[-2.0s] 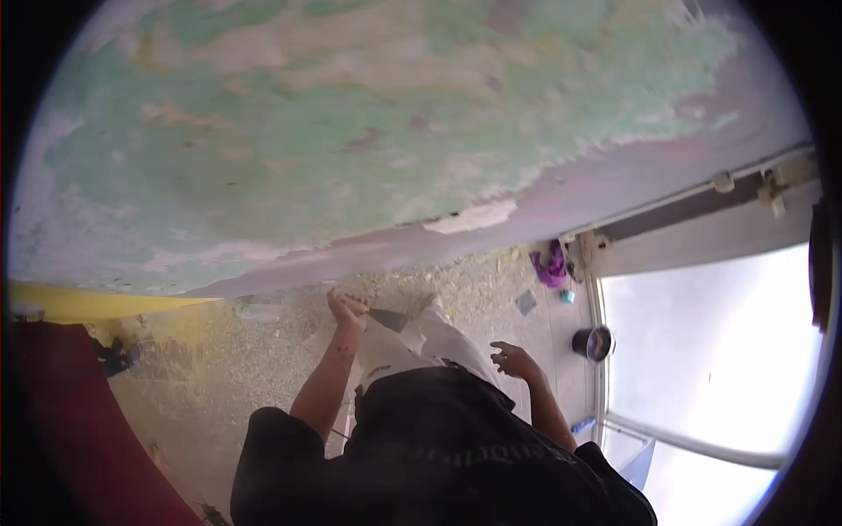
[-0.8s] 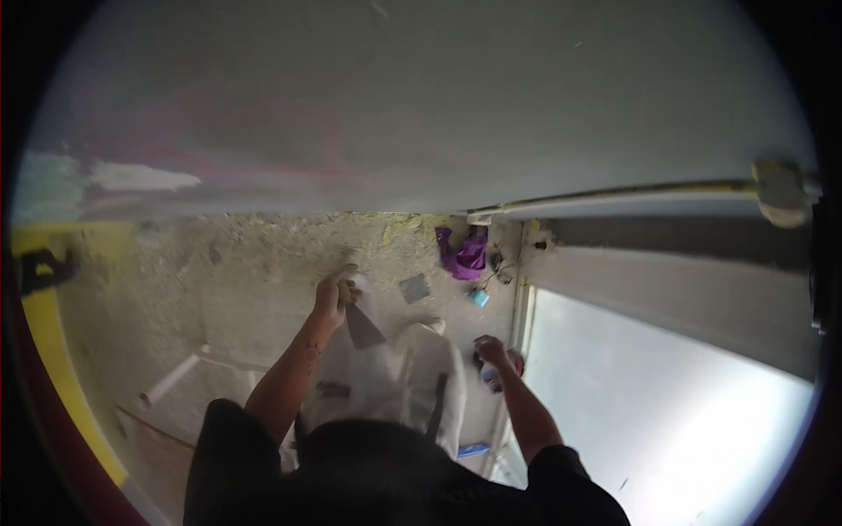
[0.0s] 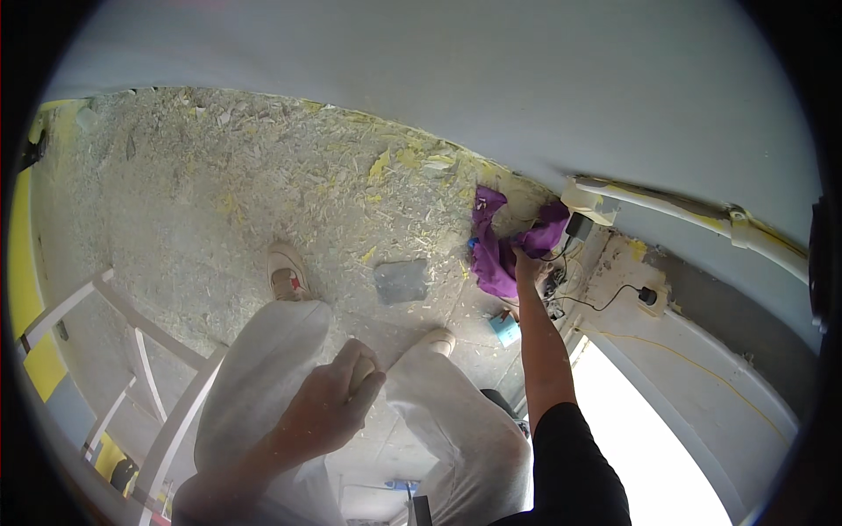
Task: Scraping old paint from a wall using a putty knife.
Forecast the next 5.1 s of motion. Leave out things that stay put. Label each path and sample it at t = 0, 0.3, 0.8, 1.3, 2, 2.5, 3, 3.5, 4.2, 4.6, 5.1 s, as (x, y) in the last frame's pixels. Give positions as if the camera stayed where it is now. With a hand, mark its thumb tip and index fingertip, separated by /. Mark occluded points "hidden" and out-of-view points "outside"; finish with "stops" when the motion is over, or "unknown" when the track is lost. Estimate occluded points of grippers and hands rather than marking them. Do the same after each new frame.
putty knife with wooden handle: (358, 375) (367, 370) (374, 365) (354, 363) (382, 420) (365, 342) (358, 343) (386, 334) (277, 510) hidden hidden
purple cloth: (505, 254) (505, 252) (506, 253) (485, 273) (534, 275) (502, 262) stops
smartphone: hidden hidden hidden (511, 242) (511, 242) (537, 244) (528, 242) (540, 260) (540, 260) hidden hidden
left hand: (380, 379)/(370, 376) (386, 376)/(375, 370) (391, 371)/(380, 363) (389, 358)/(377, 352) (382, 404)/(373, 397) (373, 359)/(360, 351) (378, 353)/(366, 351) (324, 348)/(324, 345) unknown
right hand: (511, 247)/(549, 254) (510, 247)/(551, 249) (513, 249)/(552, 250) (505, 313)/(520, 312) (500, 309)/(517, 298) (510, 255)/(546, 258) (506, 255)/(541, 260) (415, 328)/(423, 331) outside/(303, 495) unknown

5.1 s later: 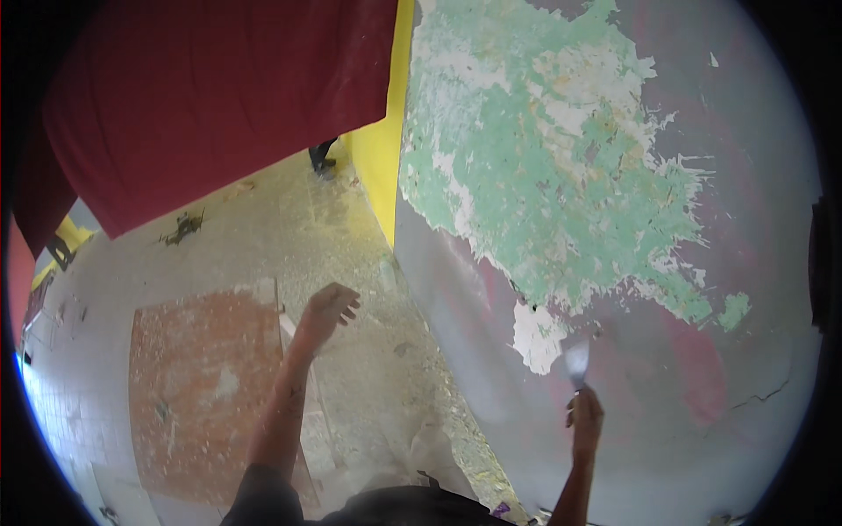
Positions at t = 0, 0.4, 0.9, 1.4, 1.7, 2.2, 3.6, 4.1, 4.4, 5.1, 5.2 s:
putty knife with wooden handle: (579, 381) (574, 287) (461, 205) (419, 156) (415, 144) (426, 140) (417, 183) (431, 198) (439, 214) (442, 232) (448, 232)
left hand: (348, 295)/(355, 299) (420, 237)/(422, 237) (440, 167)/(437, 171) (410, 133)/(409, 135) (409, 130)/(408, 133) (423, 151)/(420, 154) (420, 158)/(422, 161) (420, 200)/(423, 207) (438, 216)/(430, 222) (440, 223)/(430, 223) (443, 223)/(434, 223)
right hand: (579, 396)/(575, 386) (579, 297)/(572, 288) (472, 223)/(472, 209) (423, 168)/(431, 163) (419, 150)/(431, 147) (418, 143)/(426, 145) (426, 186)/(414, 186) (413, 169)/(414, 175) (435, 214)/(432, 213) (450, 248)/(446, 236) (454, 246)/(452, 232)

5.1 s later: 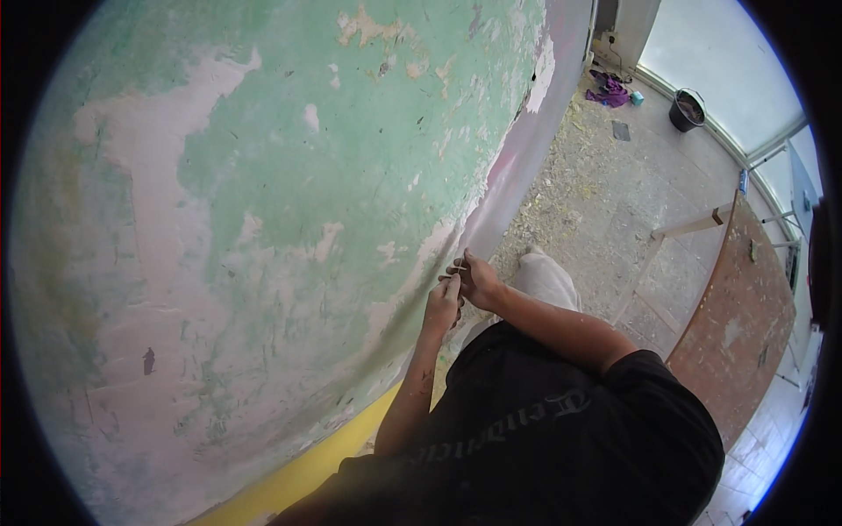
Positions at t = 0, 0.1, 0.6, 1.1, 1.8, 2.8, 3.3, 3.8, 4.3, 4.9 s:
putty knife with wooden handle: (457, 270) (451, 261) (455, 258) (458, 257) (460, 255) (454, 259) (475, 240) (460, 261) (458, 260) (463, 249)
left hand: (455, 276)/(461, 291) (450, 273)/(455, 287) (453, 271)/(456, 286) (456, 270)/(455, 276) (458, 265)/(467, 281) (452, 265)/(457, 281) (473, 248)/(480, 262) (459, 269)/(468, 286) (456, 266)/(464, 282) (464, 261)/(472, 273)
right hand: (465, 249)/(451, 264) (460, 244)/(442, 260) (462, 241)/(448, 257) (462, 243)/(446, 257) (463, 242)/(446, 260) (468, 246)/(455, 263) (481, 232)/(463, 247) (460, 246)/(466, 234) (458, 261)/(465, 236) (468, 254)/(480, 222)

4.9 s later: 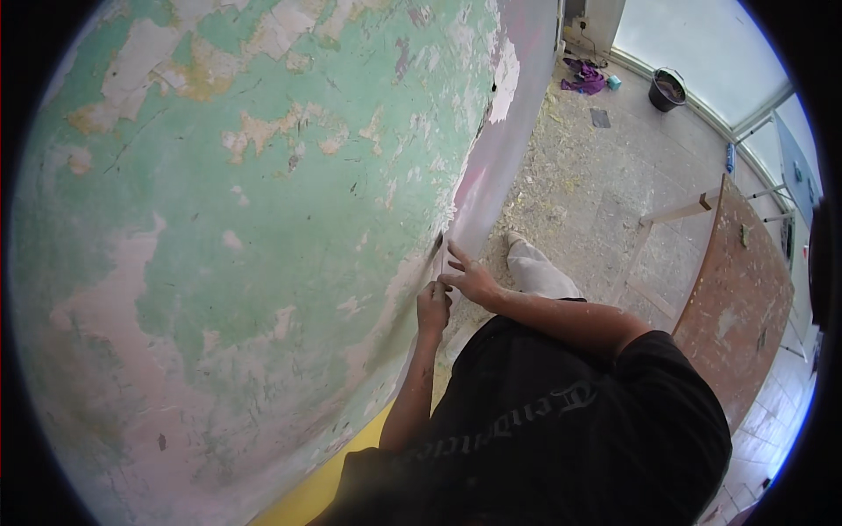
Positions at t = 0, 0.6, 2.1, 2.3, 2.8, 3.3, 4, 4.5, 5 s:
putty knife with wooden handle: (438, 271) (432, 285) (472, 243) (446, 259) (426, 307) (431, 303) (430, 302) (447, 300) (496, 258)
left hand: (440, 282)/(450, 293) (431, 294)/(442, 303) (467, 240)/(477, 256) (447, 265)/(457, 278) (423, 314)/(435, 324) (428, 303)/(439, 314) (429, 307)/(439, 313) (441, 313)/(455, 315) (484, 295)/(492, 294)
right hand: (442, 277)/(453, 241) (433, 291)/(440, 252) (473, 245)/(479, 223) (477, 259)/(479, 243) (451, 284)/(448, 272) (459, 288)/(455, 278) (464, 281)/(459, 274) (447, 305)/(442, 300) (482, 257)/(483, 268)

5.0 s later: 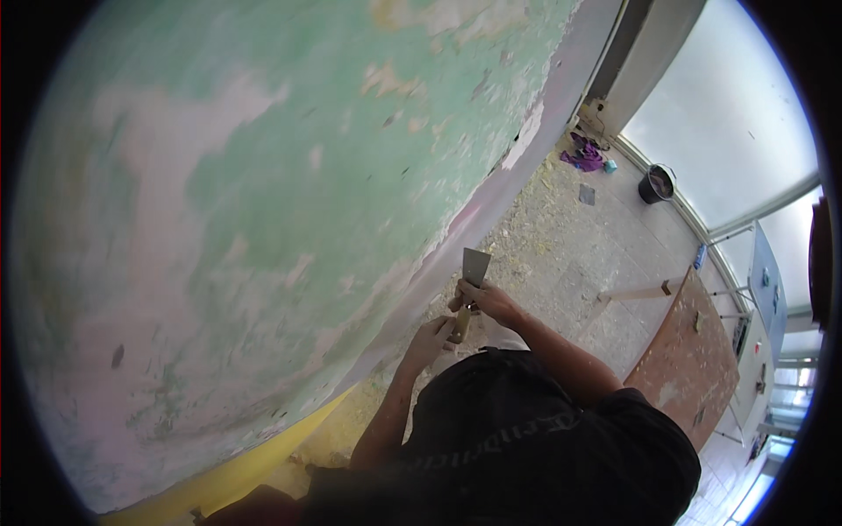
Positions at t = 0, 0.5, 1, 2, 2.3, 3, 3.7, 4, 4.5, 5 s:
putty knife with wooden handle: (470, 289) (498, 291) (452, 330) (441, 348) (450, 284) (450, 251) (437, 279) (452, 257) (431, 273) (436, 257)
left hand: (450, 320)/(456, 322) (461, 289)/(462, 294) (419, 321)/(423, 324) (404, 360)/(416, 343) (440, 304)/(452, 295) (455, 245)/(465, 244) (440, 272)/(452, 274) (445, 258)/(459, 260) (427, 274)/(438, 271) (433, 257)/(445, 256)
right hand: (458, 285)/(454, 295) (497, 303)/(483, 291) (478, 338)/(453, 327) (455, 350)/(444, 338) (468, 287)/(456, 281) (465, 247)/(465, 248) (450, 279)/(444, 272) (464, 255)/(457, 253) (441, 273)/(439, 273) (450, 249)/(449, 248)

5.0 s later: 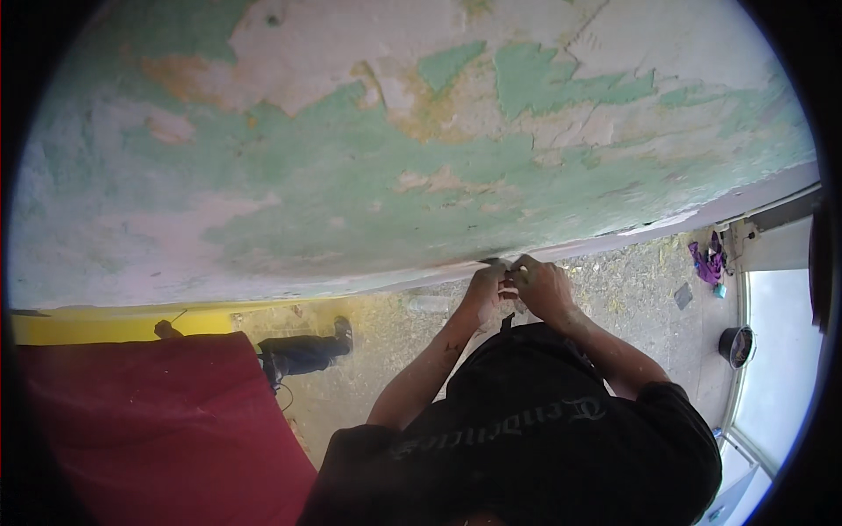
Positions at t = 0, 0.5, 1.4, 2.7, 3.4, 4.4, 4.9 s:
putty knife with wooden handle: (504, 266) (496, 284) (510, 262) (602, 349) (655, 314) (748, 249) (743, 226)
left hand: (504, 262)/(515, 268) (485, 283)/(495, 284) (510, 266)/(523, 274) (455, 346)/(468, 341) (472, 358)/(481, 340) (745, 263)/(745, 254) (749, 231)/(749, 242)
right hand: (517, 272)/(519, 269) (507, 298)/(506, 285) (517, 269)/(517, 263) (606, 355)/(592, 350) (648, 350)/(660, 319) (738, 296)/(766, 257) (730, 265)/(757, 221)

